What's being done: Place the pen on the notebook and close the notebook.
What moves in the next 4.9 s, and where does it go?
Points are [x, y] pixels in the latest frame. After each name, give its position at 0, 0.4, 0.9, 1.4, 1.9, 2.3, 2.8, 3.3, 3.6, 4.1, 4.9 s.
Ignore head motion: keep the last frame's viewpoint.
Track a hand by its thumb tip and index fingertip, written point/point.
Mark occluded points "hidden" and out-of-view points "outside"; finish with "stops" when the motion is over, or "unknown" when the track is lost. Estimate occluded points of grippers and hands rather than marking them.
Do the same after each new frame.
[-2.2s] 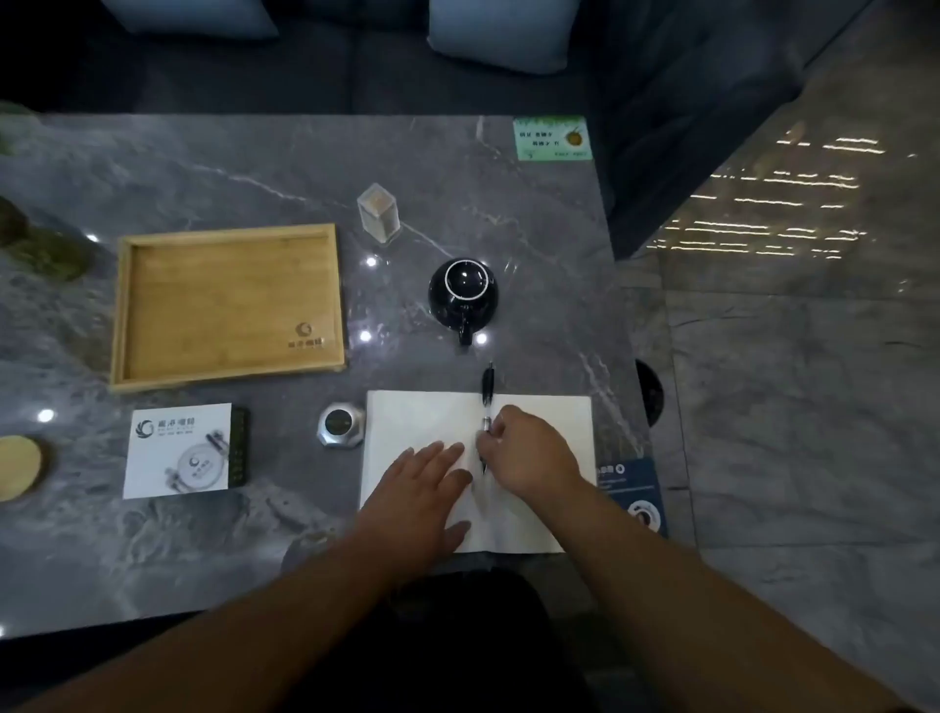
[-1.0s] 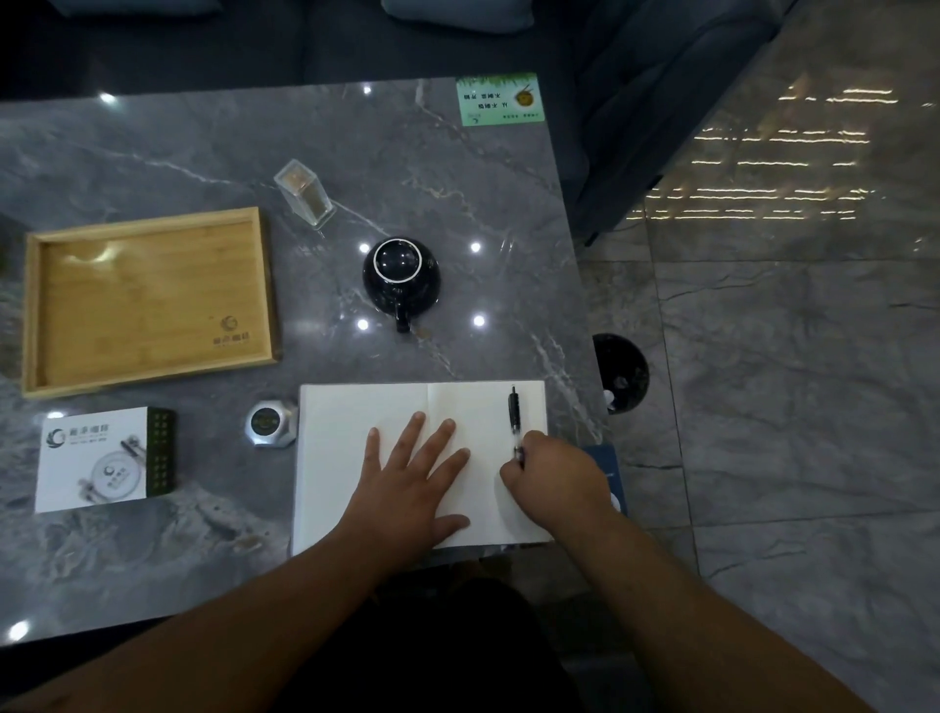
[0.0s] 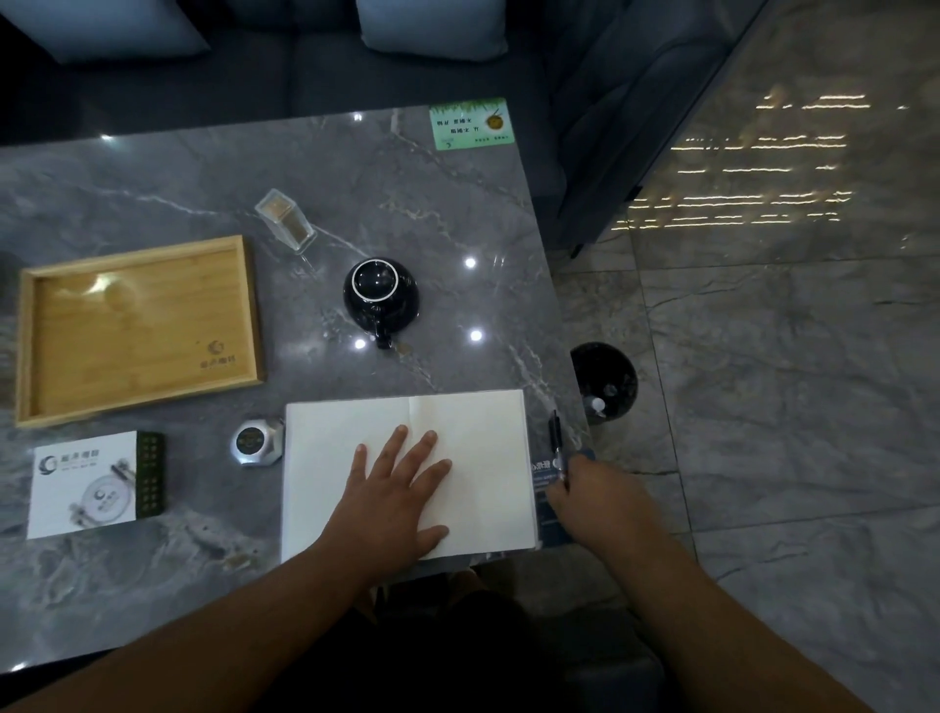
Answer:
notebook with apple cover: [410, 476] [410, 476] [410, 476] [411, 480] [385, 468] [408, 473] [431, 471] [428, 470] stops
left hand: [446, 525]/[443, 454] [386, 529]/[373, 463] [335, 506]/[277, 486] [324, 494]/[303, 495] [309, 467]/[298, 449] [397, 486]/[378, 470] [480, 482]/[454, 458] [460, 505]/[433, 425] [434, 498]/[432, 455] [436, 493]/[427, 416] [439, 494]/[427, 415]
right hand: [557, 477]/[571, 488] [543, 488]/[550, 482] [463, 513]/[444, 447] [461, 518]/[444, 453] [436, 500]/[423, 442] [434, 464]/[429, 449] [481, 468]/[473, 464] [474, 455]/[461, 447] [480, 447]/[474, 442] [479, 450]/[476, 436] [478, 446]/[477, 430]

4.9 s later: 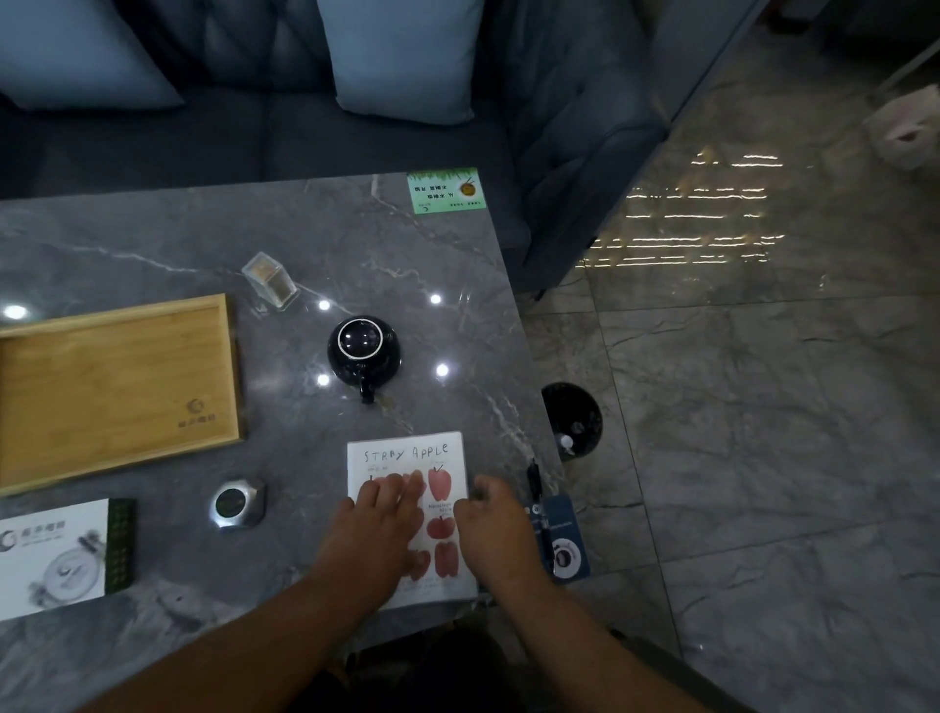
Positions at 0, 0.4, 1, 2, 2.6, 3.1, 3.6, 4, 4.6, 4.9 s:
black pen: [539, 510] [539, 510] [539, 510] [539, 510] [517, 493] [363, 489] [345, 467] [346, 464] [349, 424] [360, 426]
notebook with apple cover: [411, 519] [407, 523] [375, 528] [356, 532] [358, 532] [355, 532] [353, 531] [344, 532] [395, 531] [415, 524]
left hand: [425, 548]/[412, 469] [430, 518]/[411, 472] [360, 505]/[351, 488] [270, 550]/[260, 535] [272, 551]/[259, 544] [259, 550]/[254, 555] [250, 549]/[249, 550] [261, 534]/[252, 507] [377, 510]/[358, 506] [397, 515]/[362, 499]
right hand: [465, 500]/[463, 484] [454, 495]/[438, 497] [379, 529]/[357, 514] [489, 529]/[486, 498] [513, 507]/[523, 496] [369, 486]/[377, 467] [353, 463]/[359, 444] [348, 472]/[365, 452] [418, 453]/[387, 500] [455, 453]/[426, 492]

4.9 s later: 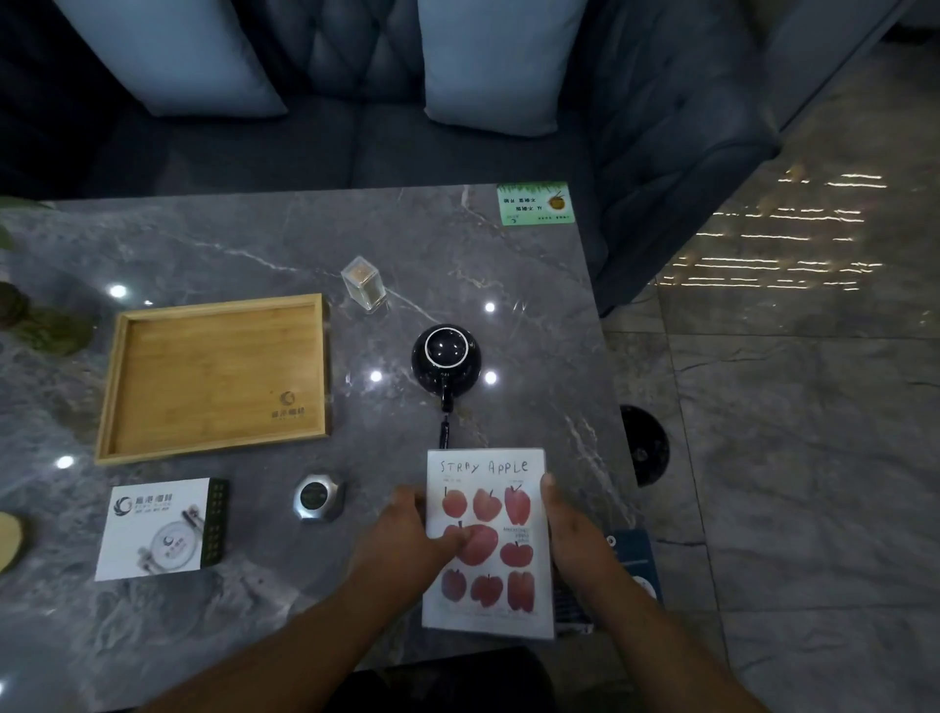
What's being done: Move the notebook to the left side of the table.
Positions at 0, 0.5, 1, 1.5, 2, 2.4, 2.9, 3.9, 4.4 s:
black pen: [444, 435] [458, 436] [410, 388] [141, 326] [121, 311] [258, 281] [47, 330] outside outside
notebook with apple cover: [489, 541] [488, 542] [457, 497] [295, 444] [258, 449] [304, 436] [150, 474] outside outside
left hand: [473, 529]/[437, 507] [475, 538]/[471, 520] [434, 495]/[434, 471] [199, 497]/[216, 466] [115, 495]/[146, 469] [163, 461]/[200, 449] outside/[1, 484] outside outside
right hand: [539, 474]/[505, 510] [531, 525]/[541, 529] [506, 528]/[514, 503] [302, 493]/[301, 477] [235, 477]/[250, 454] [331, 416]/[335, 389] [126, 447]/[134, 437] outside outside

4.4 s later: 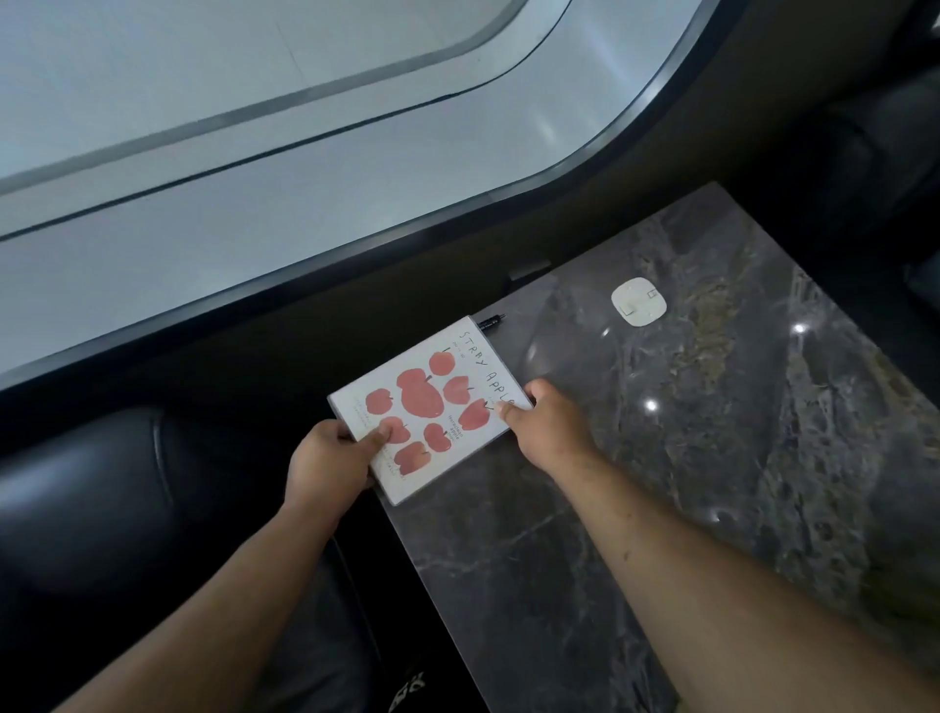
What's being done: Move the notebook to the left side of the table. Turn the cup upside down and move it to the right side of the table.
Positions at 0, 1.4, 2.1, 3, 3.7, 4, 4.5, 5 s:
notebook with apple cover: [429, 407] [428, 381] [428, 381] hidden hidden hidden hidden hidden
left hand: [386, 422]/[369, 432] [489, 543]/[467, 476] outside outside outside outside outside outside
right hand: [499, 399]/[516, 404] [534, 538]/[567, 460] outside outside outside outside outside outside

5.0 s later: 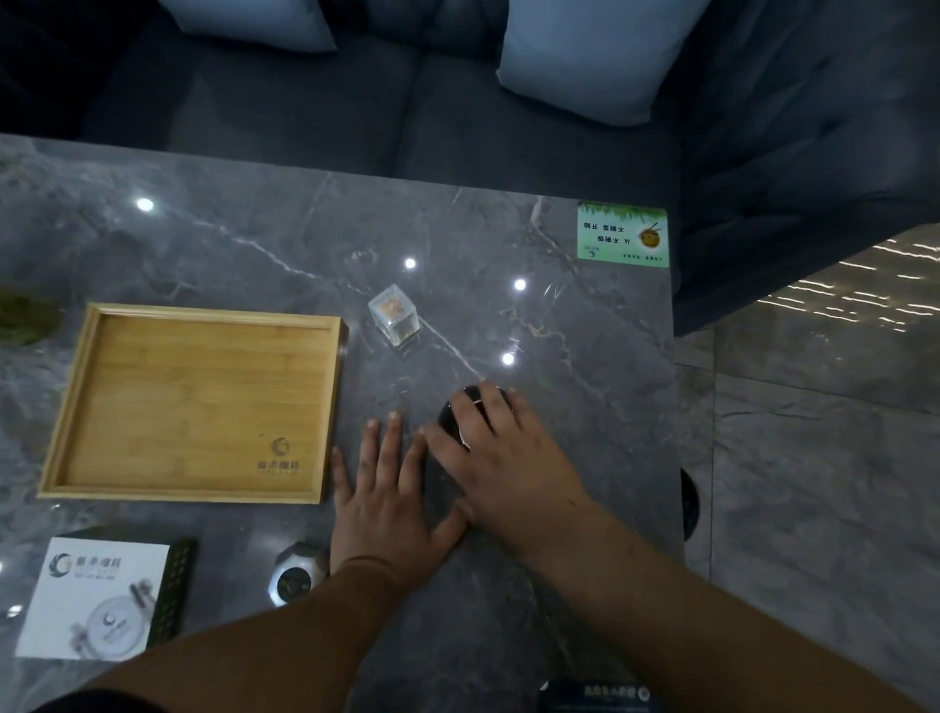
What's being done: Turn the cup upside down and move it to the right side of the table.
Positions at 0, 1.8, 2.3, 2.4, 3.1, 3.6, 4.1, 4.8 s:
black cup with white inside: [473, 419] [496, 397] [509, 335] [518, 347] [562, 428] [643, 460] [671, 466] [670, 474]
right hand: [455, 479]/[442, 424] [501, 389]/[523, 374] [537, 381]/[539, 416] [534, 402]/[524, 427] [577, 498]/[555, 506] [645, 528]/[620, 528] [665, 531]/[643, 532] [660, 529]/[642, 533]

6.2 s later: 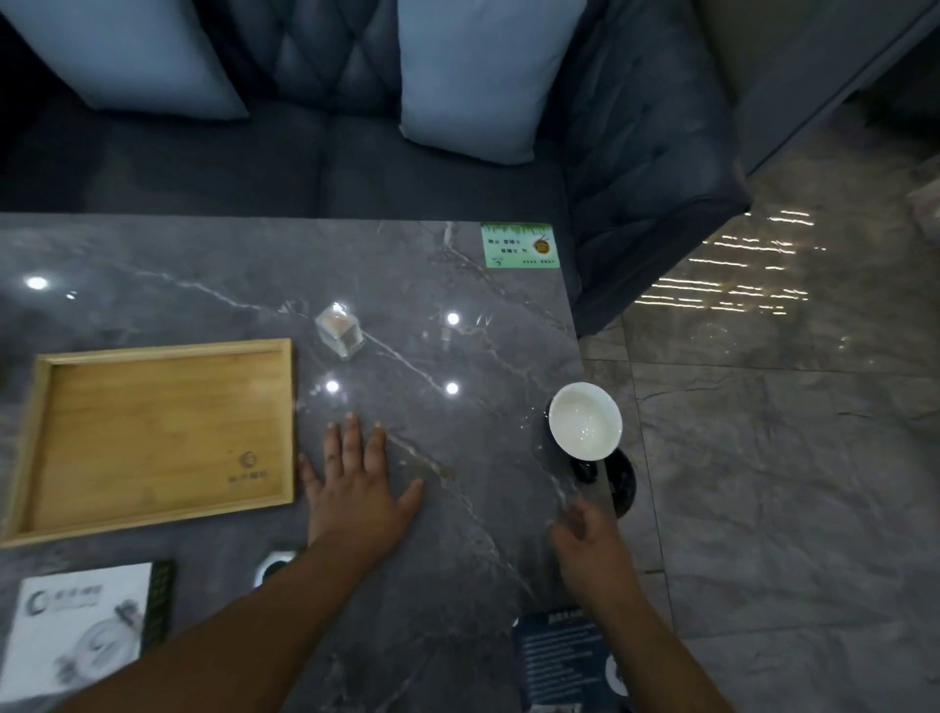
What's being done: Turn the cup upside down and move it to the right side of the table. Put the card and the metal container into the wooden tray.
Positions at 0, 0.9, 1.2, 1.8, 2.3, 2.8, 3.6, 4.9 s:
white printed card box: [82, 628] [82, 628] [82, 628] [88, 616] [39, 507] [84, 471] [76, 472] [31, 596]
small metal container: [276, 569] [276, 569] [276, 569] [268, 577] [229, 514] [216, 466] [236, 475] [217, 591]
wooden tray: [157, 438] [157, 438] [157, 438] [157, 438] [157, 438] [157, 438] [161, 431] [136, 535]
left hand: [417, 477]/[371, 426] [115, 627]/[85, 557] [99, 641]/[51, 557] [122, 619]/[58, 555] [71, 506]/[12, 460] [109, 478]/[65, 424] [104, 479]/[43, 424] [56, 617]/[4, 539]
right hand: [548, 525]/[563, 499] [252, 616]/[264, 514] [227, 627]/[239, 549] [260, 600]/[252, 555] [212, 542]/[202, 490] [203, 483]/[192, 442] [227, 492]/[216, 459] [193, 634]/[191, 575]

